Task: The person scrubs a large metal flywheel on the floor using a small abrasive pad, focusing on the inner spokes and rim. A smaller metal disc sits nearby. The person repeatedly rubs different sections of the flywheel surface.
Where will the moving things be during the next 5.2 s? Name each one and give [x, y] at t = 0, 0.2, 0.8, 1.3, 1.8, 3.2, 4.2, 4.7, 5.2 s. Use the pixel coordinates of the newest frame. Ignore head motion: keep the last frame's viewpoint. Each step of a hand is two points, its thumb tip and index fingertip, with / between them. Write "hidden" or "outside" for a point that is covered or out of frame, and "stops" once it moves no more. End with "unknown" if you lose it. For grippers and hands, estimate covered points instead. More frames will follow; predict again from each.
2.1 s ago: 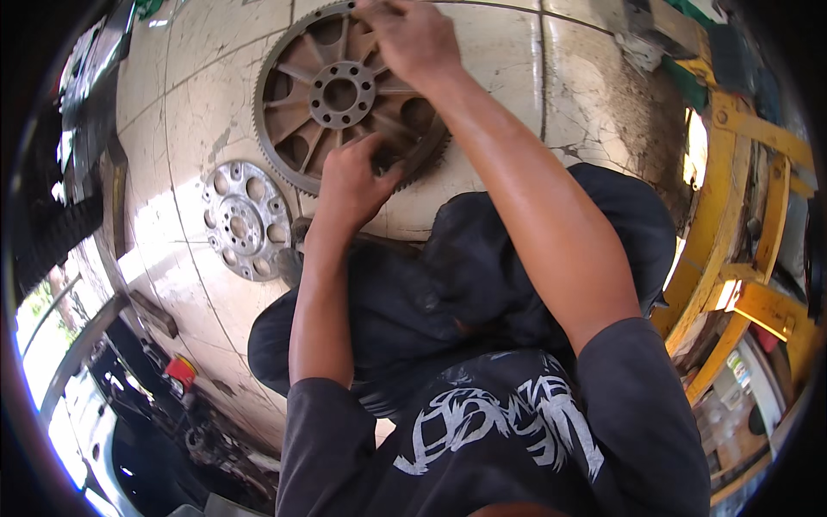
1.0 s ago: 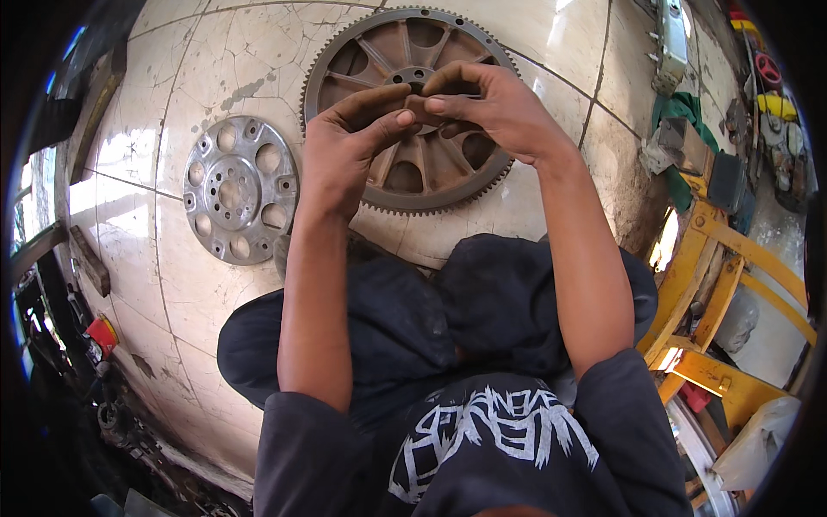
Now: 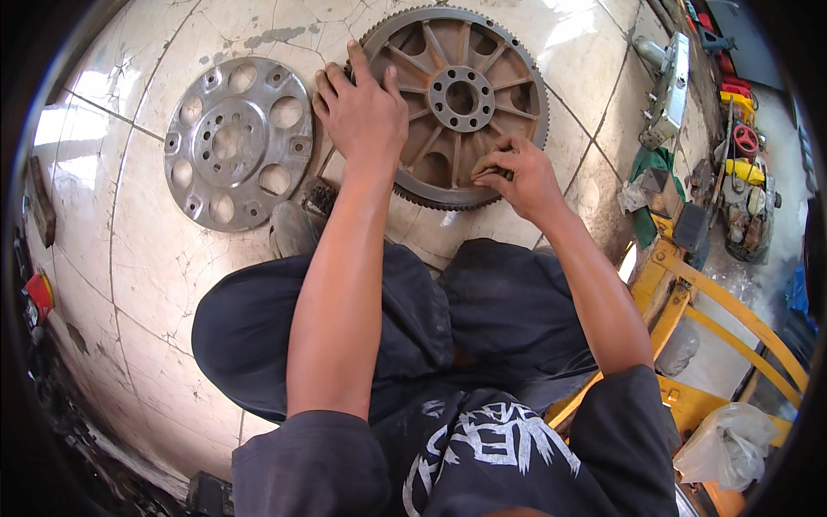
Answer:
small brown abrasive pad: [481, 174] [482, 177] [469, 155] [466, 179] [469, 177] [468, 163] [461, 178] [455, 136] [453, 165]
right hand: [481, 181]/[479, 167] [477, 184]/[477, 171] [465, 163]/[469, 149] [465, 179]/[467, 169] [467, 176]/[472, 167] [464, 166]/[470, 153] [460, 183]/[464, 172] [448, 143]/[459, 135] [446, 163]/[461, 159]

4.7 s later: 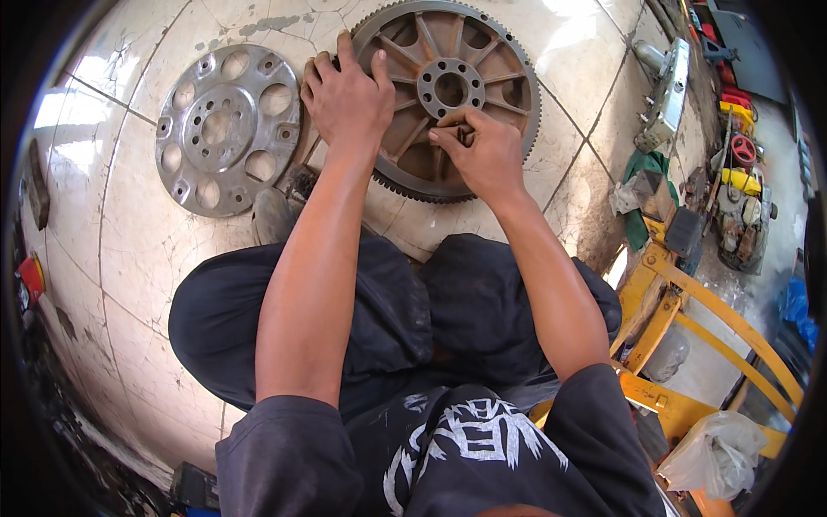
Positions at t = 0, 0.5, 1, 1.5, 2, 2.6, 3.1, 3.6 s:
small brown abrasive pad: [442, 128] [439, 157] [434, 154] [443, 165] [437, 164] hidden hidden hidden
left hand: [379, 55]/[340, 35] [380, 55]/[340, 35] [380, 55]/[338, 34] [381, 55]/[342, 33] [373, 54]/[337, 32] [366, 58]/[335, 35] stops
right hand: [434, 134]/[446, 127] [433, 155]/[448, 151] [427, 156]/[443, 152] [434, 165]/[444, 160] [433, 171]/[439, 164] [428, 165]/[435, 161] [437, 155]/[434, 166] [430, 159]/[428, 165]

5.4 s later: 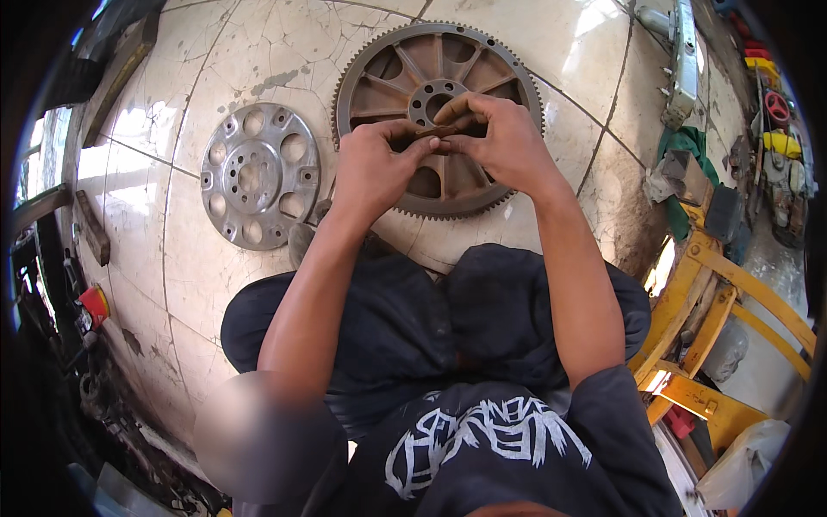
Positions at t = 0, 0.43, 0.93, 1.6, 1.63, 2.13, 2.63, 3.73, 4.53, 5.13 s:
small brown abrasive pad: [438, 131] [420, 160] hidden hidden hidden hidden [392, 167] [384, 164] [395, 170] [392, 170]
left hand: [425, 144]/[418, 137] [421, 172]/[407, 165] [427, 171]/[410, 169] [410, 172]/[395, 170] [411, 171]/[396, 169] [402, 160]/[382, 165] [405, 164]/[388, 166] [400, 163]/[378, 166] [408, 169]/[396, 167] [388, 170]/[377, 164]
right hand: [441, 140]/[440, 118] [513, 78]/[536, 77] [491, 87]/[519, 89] stops

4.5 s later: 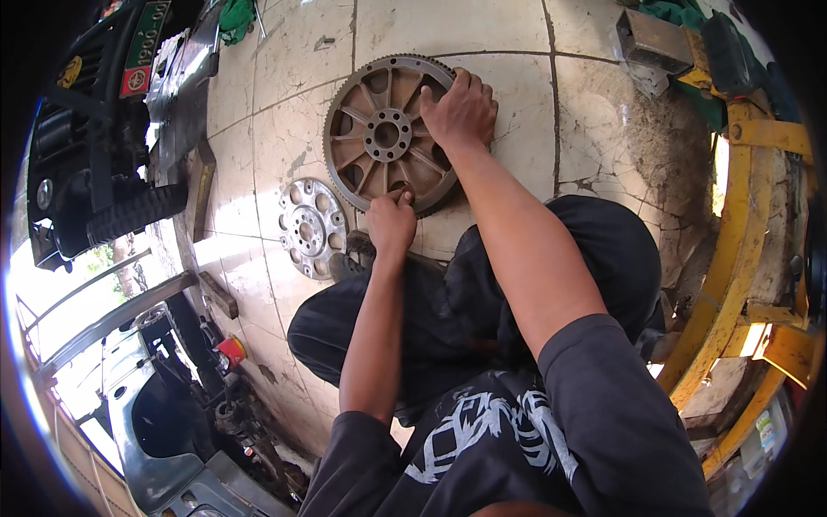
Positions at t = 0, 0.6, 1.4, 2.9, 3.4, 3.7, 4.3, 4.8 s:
left hand: [406, 192]/[402, 193] [382, 201]/[379, 199] [406, 189]/[401, 194] [406, 192]/[402, 195] [405, 190]/[403, 193] [404, 189]/[403, 192] [405, 188]/[404, 194] [411, 195]/[409, 196]

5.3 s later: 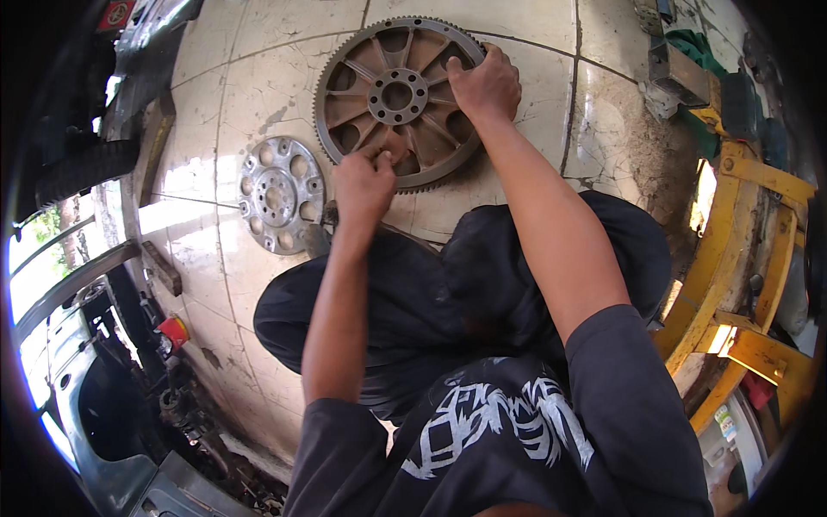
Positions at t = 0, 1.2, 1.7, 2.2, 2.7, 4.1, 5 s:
small brown abrasive pad: [393, 147] [392, 84] [394, 82] [406, 63] [430, 149] [405, 137] [408, 152]
left hand: [387, 152]/[383, 147] [378, 97]/[382, 87] [386, 94]/[386, 88] [367, 94]/[358, 88] [386, 96]/[342, 80] [353, 93]/[327, 84] [344, 93]/[322, 97]
right hand: [453, 60]/[491, 50] [393, 83]/[398, 73] [394, 85]/[395, 71] [402, 66]/[404, 58] [434, 154]/[428, 146] [408, 147]/[403, 131] [415, 147]/[409, 137]

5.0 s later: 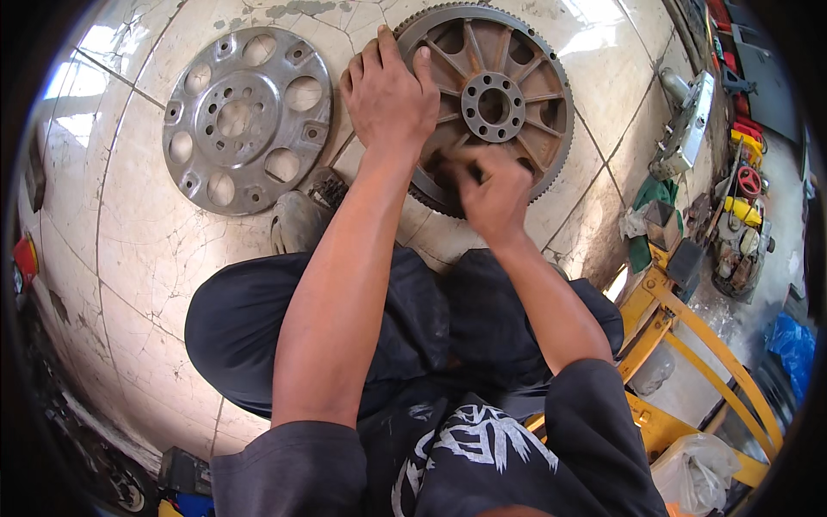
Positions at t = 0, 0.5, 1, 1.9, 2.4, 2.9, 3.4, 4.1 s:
small brown abrasive pad: [447, 159] [444, 161] [442, 164] [453, 149] [449, 157] [442, 165] [451, 149] [467, 133]
right hand: [459, 160]/[459, 146] [459, 154]/[458, 144] [456, 161]/[455, 152] [460, 156]/[460, 142] [459, 151]/[457, 139] [456, 163]/[452, 150] [458, 158]/[455, 145] [459, 144]/[464, 128]

